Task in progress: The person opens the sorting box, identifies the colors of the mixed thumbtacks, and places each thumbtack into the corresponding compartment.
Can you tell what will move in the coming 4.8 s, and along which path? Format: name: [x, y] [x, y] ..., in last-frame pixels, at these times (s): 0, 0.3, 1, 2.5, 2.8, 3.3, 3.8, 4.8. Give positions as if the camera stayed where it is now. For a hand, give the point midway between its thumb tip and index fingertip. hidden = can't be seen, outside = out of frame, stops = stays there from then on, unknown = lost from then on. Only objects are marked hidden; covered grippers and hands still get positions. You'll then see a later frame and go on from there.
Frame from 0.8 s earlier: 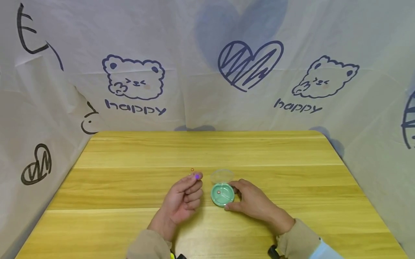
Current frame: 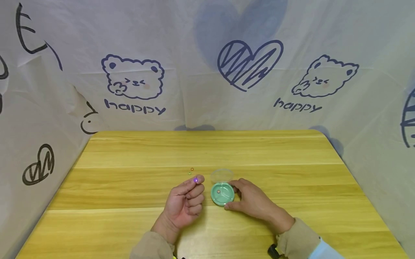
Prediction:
purple thumbtack: [196, 180] [197, 181] [198, 182] [213, 186] [213, 185] hidden hidden hidden
left hand: [196, 179] [197, 180] [198, 180] [212, 184] [212, 182] [214, 185] stops

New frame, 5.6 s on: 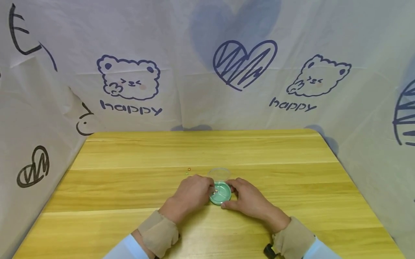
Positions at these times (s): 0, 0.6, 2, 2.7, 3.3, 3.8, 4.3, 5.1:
green thumbtack: [187, 173] [187, 173] [187, 173] hidden hidden hidden hidden [201, 185]
left hand: [211, 186] [190, 174] [177, 170] [185, 171] [185, 172] [186, 174] [193, 178] [202, 183]

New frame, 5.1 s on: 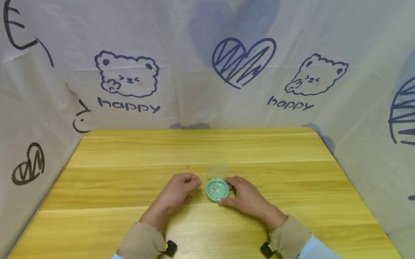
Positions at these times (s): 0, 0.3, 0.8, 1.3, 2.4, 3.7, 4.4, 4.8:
green thumbtack: [200, 183] [200, 180] [197, 176] [191, 171] [188, 169] [195, 173] [215, 182] hidden
left hand: [200, 180] [198, 179] [194, 176] [188, 170] [187, 169] [192, 173] [213, 179] [219, 182]

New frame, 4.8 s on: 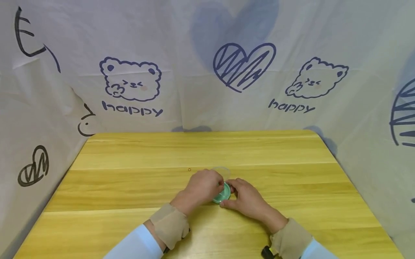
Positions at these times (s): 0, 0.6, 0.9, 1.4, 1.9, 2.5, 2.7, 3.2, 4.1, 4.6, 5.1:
left hand: [221, 184] [220, 187] [220, 186] [218, 186] [218, 186] [195, 182] [188, 182] [178, 179] [178, 177] [186, 169] [189, 167]

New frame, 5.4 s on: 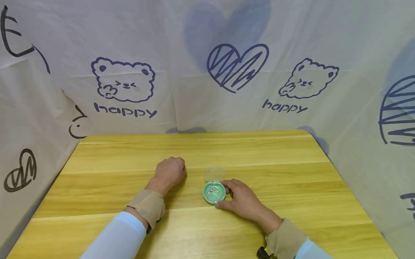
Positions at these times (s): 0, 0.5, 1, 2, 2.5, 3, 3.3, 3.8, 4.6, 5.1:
red thumbtack: hidden hidden [197, 175] [199, 184] [193, 178] [179, 174] [172, 172] [173, 173] stops
left hand: [180, 170] [183, 172] [195, 174] [198, 182] [191, 178] [178, 174] stops

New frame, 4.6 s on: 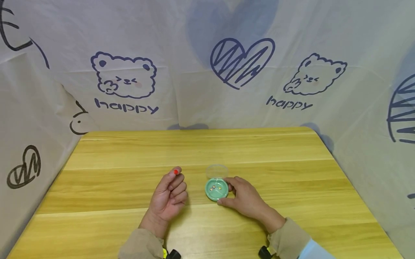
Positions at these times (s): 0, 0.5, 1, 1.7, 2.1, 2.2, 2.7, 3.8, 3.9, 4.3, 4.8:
red thumbtack: [176, 171] [178, 172] [189, 172] [216, 182] [218, 185] [218, 185] hidden [215, 194] stops
left hand: [176, 171] [178, 172] [187, 172] [214, 180] [216, 183] [215, 184] [212, 191] [205, 185] [207, 184] [207, 182] [209, 186]

